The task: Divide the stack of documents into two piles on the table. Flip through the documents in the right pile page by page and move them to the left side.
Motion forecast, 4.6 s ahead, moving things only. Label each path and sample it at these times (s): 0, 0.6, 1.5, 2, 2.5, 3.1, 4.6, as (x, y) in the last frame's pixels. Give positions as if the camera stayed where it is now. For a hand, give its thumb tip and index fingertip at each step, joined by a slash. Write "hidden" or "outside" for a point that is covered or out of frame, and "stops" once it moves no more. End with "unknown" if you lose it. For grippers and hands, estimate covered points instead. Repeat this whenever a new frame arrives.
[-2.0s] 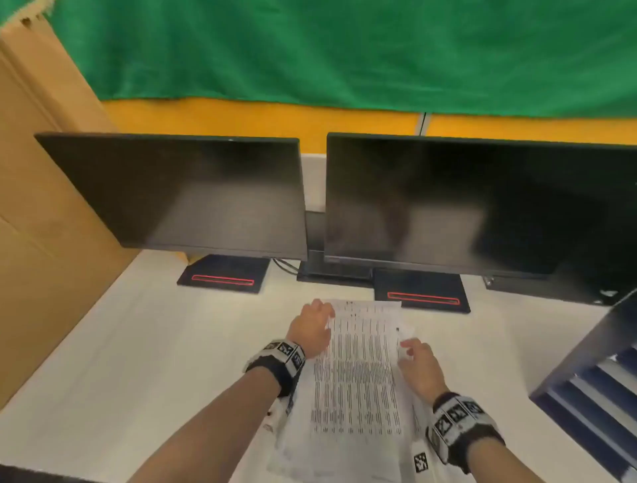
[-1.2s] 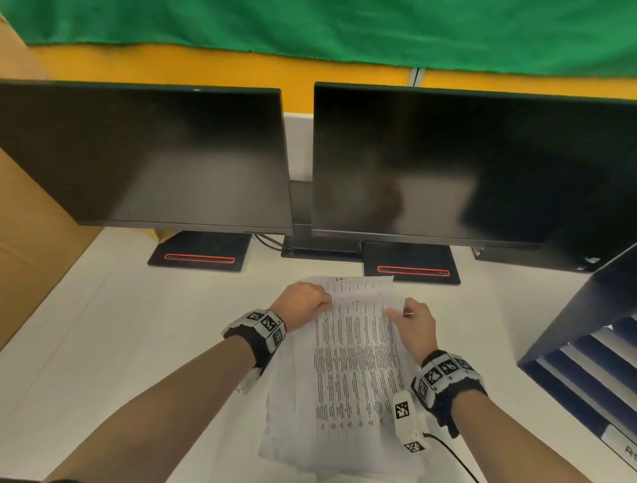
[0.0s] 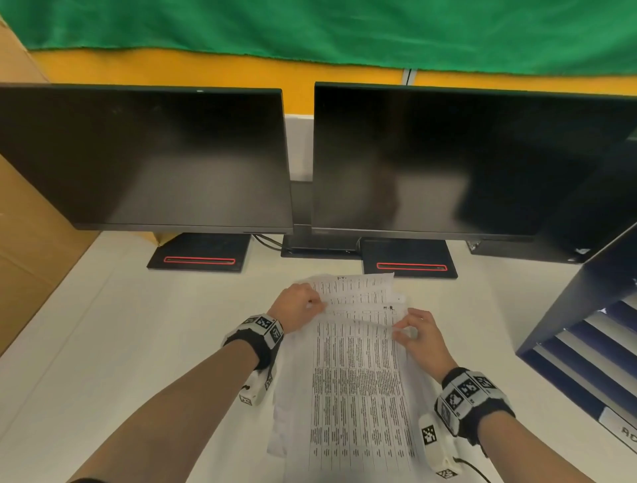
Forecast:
thick stack of printed documents: (353, 388) (353, 386) (353, 380) (349, 382) (365, 398) (353, 378) (359, 386)
thin bunch of printed sheets: hidden hidden (357, 336) (349, 368) (311, 346) (188, 373) (189, 358)
left hand: (325, 301)/(319, 307) (327, 301)/(330, 304) (341, 296)/(342, 290) (337, 311)/(331, 296) (274, 288)/(285, 288) (176, 297)/(181, 296) (308, 296)/(316, 286)
right hand: (393, 335)/(393, 333) (389, 327)/(387, 327) (389, 320)/(388, 314) (386, 316)/(386, 316) (393, 327)/(387, 322) (396, 323)/(394, 314) (384, 325)/(378, 323)

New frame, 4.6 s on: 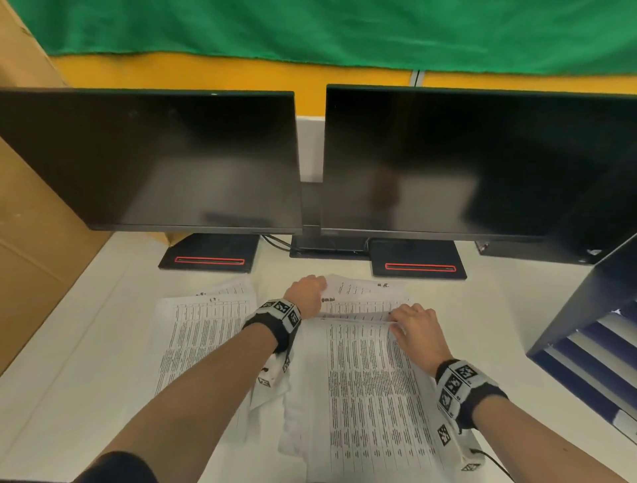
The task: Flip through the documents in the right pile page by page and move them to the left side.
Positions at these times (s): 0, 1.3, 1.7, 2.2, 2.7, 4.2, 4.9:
left hand: (318, 296)/(325, 286) (333, 307)/(334, 310) (322, 299)/(320, 296) (341, 286)/(340, 285) (341, 285)/(341, 285) (307, 267)/(306, 271) (341, 307)/(337, 305)
right hand: (394, 325)/(387, 323) (398, 327)/(382, 325) (396, 343)/(383, 336) (396, 334)/(377, 327) (393, 333)/(378, 328) (396, 340)/(375, 336) (388, 327)/(379, 326)

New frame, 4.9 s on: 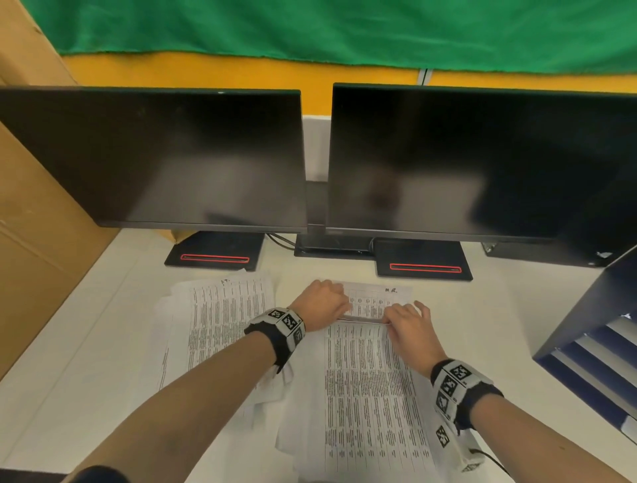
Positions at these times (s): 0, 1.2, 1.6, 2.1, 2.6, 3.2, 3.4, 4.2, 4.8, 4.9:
printed sheet marked I.T.: hidden (362, 311) (364, 311) (362, 311) (301, 275) (230, 344) (217, 339) stops
left hand: (345, 306)/(341, 305) (346, 306)/(344, 309) (331, 295)/(335, 289) (343, 313)/(334, 302) (257, 237)/(264, 230) (227, 271)/(221, 251) (334, 279)/(338, 284) (315, 295)/(318, 285) (347, 317)/(343, 320) (345, 291)/(338, 301)
right hand: (392, 327)/(383, 327) (386, 333)/(375, 327) (393, 338)/(378, 332) (397, 339)/(381, 329) (407, 330)/(392, 326) (405, 337)/(375, 318) (406, 346)/(374, 321) (386, 336)/(377, 335) (391, 336)/(380, 331) (392, 339)/(381, 332)

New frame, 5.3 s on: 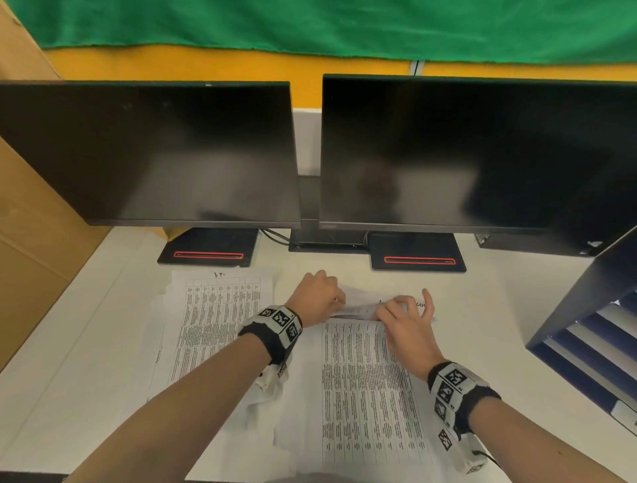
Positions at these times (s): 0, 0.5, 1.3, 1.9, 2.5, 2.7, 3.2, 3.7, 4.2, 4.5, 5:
printed sheet marked I.T.: hidden (366, 310) (357, 279) (215, 337) (209, 345) (209, 345) (209, 345) (209, 345) (209, 345) (204, 349) (129, 334)
left hand: (341, 298)/(342, 299) (349, 299)/(359, 287) (316, 255)/(320, 250) (174, 297)/(157, 291) (341, 302)/(348, 296) (341, 310)/(339, 303) (336, 292)/(340, 292) (341, 325)/(331, 323) (314, 290)/(320, 285) (280, 337)/(253, 314) (184, 343)/(185, 314)
right hand: (390, 337)/(376, 325) (399, 337)/(377, 327) (403, 329)/(384, 321) (391, 328)/(374, 323) (395, 341)/(373, 331) (388, 340)/(373, 332) (391, 344)/(374, 335) (380, 341)/(370, 337) (379, 333)/(369, 329) (377, 331)/(367, 326) (377, 328)/(366, 323)

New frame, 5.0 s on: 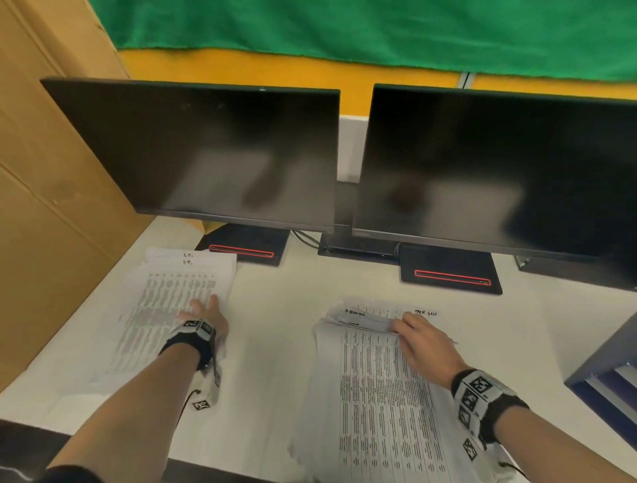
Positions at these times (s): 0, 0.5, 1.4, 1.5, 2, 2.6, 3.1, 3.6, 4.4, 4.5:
thick stack of printed documents: (380, 392) (383, 393) (380, 392) (380, 392) (378, 395) (349, 385) (363, 383) (359, 388) stops
printed sheet marked H.R.: hidden hidden (386, 385) (385, 386) (385, 390) (441, 405) (490, 396) (509, 404) stops
left hand: (212, 333)/(215, 305) (380, 326)/(377, 319) (364, 307)/(366, 303) (364, 308)/(367, 304) (364, 307)/(360, 311) (348, 295)/(347, 301) (347, 299)/(347, 300) (320, 312)/(320, 293) (350, 311)/(354, 307) (351, 316)/(353, 309)
right hand: (403, 342)/(392, 335) (408, 330)/(393, 328) (418, 338)/(426, 326) (419, 333)/(432, 326) (420, 335)/(430, 347) (497, 366)/(504, 352) (435, 359)/(438, 344) (416, 336)/(419, 312) (407, 349)/(401, 350) (406, 348)/(400, 348)

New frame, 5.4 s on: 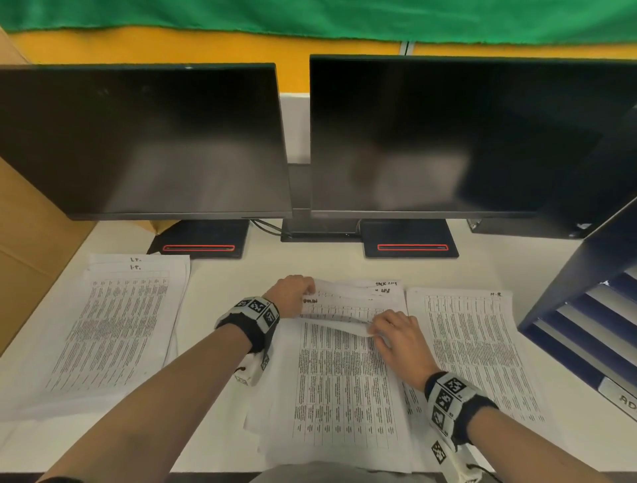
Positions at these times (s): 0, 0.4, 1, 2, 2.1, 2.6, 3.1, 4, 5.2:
thick stack of printed documents: (338, 370) (339, 368) (338, 370) (335, 369) (333, 369) (330, 369) (332, 369) (331, 368) (325, 369)
printed sheet marked H.R.: hidden (349, 305) (353, 303) (353, 296) (356, 296) (401, 345) (474, 351) (484, 347) (484, 347)
left hand: (298, 300)/(310, 293) (314, 308)/(305, 310) (313, 305)/(322, 308) (311, 302)/(317, 307) (311, 300)/(317, 306) (306, 296)/(312, 301) (307, 298)/(317, 300) stops
right hand: (375, 338)/(372, 338) (375, 329)/(371, 330) (387, 301)/(374, 299) (378, 307)/(369, 288) (379, 291)/(380, 294) (428, 321)/(427, 328) (514, 317)/(525, 307) (399, 302)/(389, 303) (390, 303)/(380, 291)

